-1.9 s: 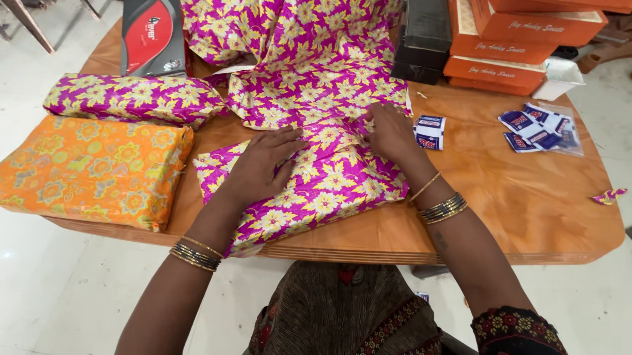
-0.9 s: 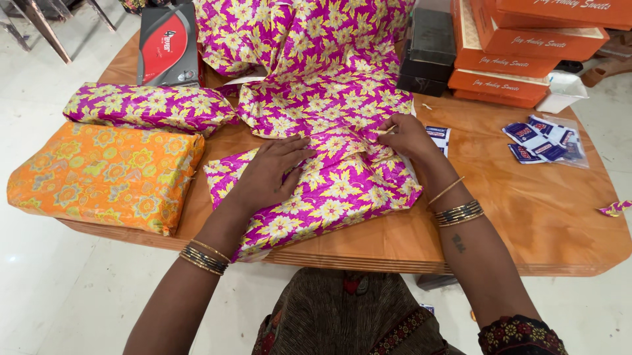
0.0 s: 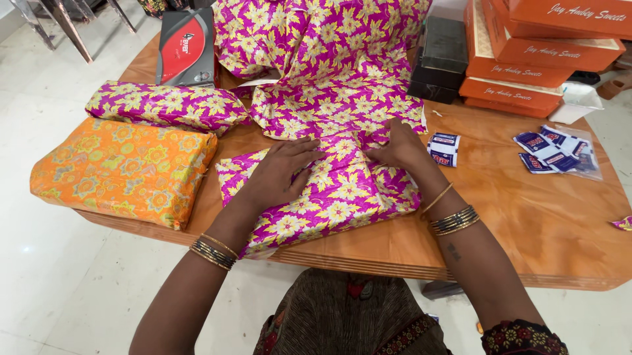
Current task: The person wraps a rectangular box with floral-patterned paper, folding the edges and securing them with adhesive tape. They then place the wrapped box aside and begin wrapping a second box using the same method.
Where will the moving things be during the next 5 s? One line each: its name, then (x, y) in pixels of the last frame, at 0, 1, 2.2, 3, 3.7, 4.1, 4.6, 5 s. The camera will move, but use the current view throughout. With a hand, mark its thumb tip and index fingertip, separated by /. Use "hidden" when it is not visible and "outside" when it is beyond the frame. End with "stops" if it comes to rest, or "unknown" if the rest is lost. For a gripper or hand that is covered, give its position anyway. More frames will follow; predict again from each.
left hand: (307, 172)/(322, 153) (306, 171)/(320, 154) (307, 170)/(321, 152) (307, 172)/(322, 153) (312, 179)/(343, 158) (321, 185)/(361, 164) (321, 188)/(360, 167) (319, 184)/(356, 168)
right hand: (365, 156)/(390, 124) (368, 159)/(390, 125) (381, 138)/(385, 136) (375, 129)/(376, 126) (372, 129)/(373, 127) (382, 125)/(384, 126) (400, 140)/(405, 135) (403, 142)/(418, 154)

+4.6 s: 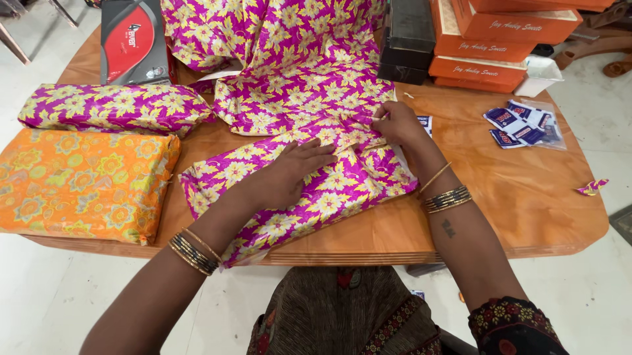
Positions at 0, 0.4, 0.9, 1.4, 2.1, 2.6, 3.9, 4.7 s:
left hand: (295, 183)/(334, 157) (293, 180)/(329, 160) (332, 150)/(346, 131) (348, 158)/(352, 147) (354, 159)/(354, 156) stops
right hand: (372, 125)/(376, 120) (376, 127)/(391, 138) (370, 146)/(381, 147) (381, 136)/(386, 128) (373, 141)/(384, 126) (373, 156)/(381, 126) (366, 130)/(370, 130) (367, 132)/(374, 134)

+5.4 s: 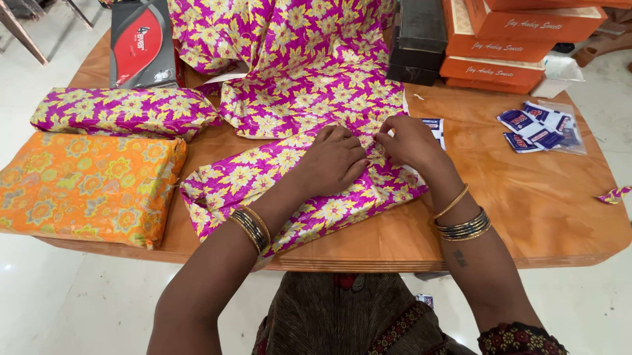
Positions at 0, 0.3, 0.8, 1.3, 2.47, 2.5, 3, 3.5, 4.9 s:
left hand: (365, 164)/(360, 160) (364, 163)/(359, 160) (364, 164)/(359, 161) (365, 163)/(361, 161) (366, 163)/(359, 162) (366, 163)/(360, 162) (367, 162)/(365, 157) (365, 164)/(362, 152) (339, 128)/(343, 126)
right hand: (375, 137)/(381, 138) (376, 137)/(382, 139) (378, 136)/(381, 140) (385, 111)/(380, 93) (371, 133)/(377, 123) (370, 133)/(378, 122) (372, 138)/(381, 130) (366, 124)/(370, 118) (406, 171)/(409, 138)

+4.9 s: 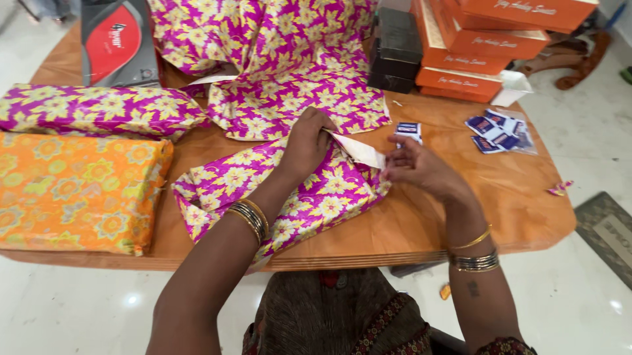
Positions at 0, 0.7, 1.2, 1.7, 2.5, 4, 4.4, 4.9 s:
right hand: (389, 169)/(389, 140) (375, 182)/(386, 155) (380, 193)/(386, 181) (379, 185)/(396, 165) (366, 184)/(374, 170) (339, 197)/(346, 190) (359, 192)/(360, 186) (401, 141)/(415, 135)

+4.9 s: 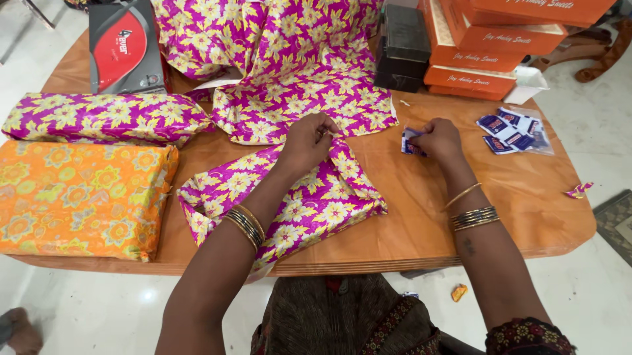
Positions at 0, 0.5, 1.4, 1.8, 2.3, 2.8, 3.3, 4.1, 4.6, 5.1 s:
small blue and white packet strip: (413, 142) (343, 147) (328, 150) (327, 156) (336, 169) (343, 180) (377, 144) (391, 161) stops
left hand: (330, 136)/(334, 130) (327, 135)/(333, 131) (326, 132)/(332, 132) (327, 132)/(336, 131) (325, 134)/(334, 131) (324, 132)/(334, 133) (331, 137)/(333, 135) (326, 136)/(330, 133) (325, 135)/(325, 123) (321, 138)/(320, 126)
right hand: (411, 142)/(425, 136) (353, 149)/(339, 143) (334, 154)/(317, 141) (334, 157)/(317, 150) (341, 176)/(329, 167) (348, 185)/(333, 177) (377, 146)/(370, 141) (362, 132)/(345, 120) (352, 129)/(336, 122) (310, 174)/(331, 120)

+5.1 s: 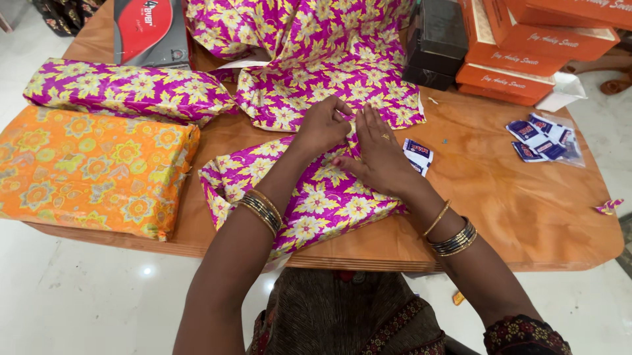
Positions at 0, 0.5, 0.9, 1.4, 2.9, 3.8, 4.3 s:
left hand: (347, 127)/(346, 115) (346, 128)/(341, 115) (349, 116)/(350, 108) (378, 122)/(380, 127) (367, 137)/(374, 131) (345, 122)/(361, 103) (129, 177)/(121, 166)
right hand: (334, 163)/(360, 109) (335, 173)/(360, 117) (326, 182)/(353, 120) (319, 197)/(339, 135) (375, 170)/(366, 162) (362, 167)/(351, 130) (358, 165)/(346, 135)

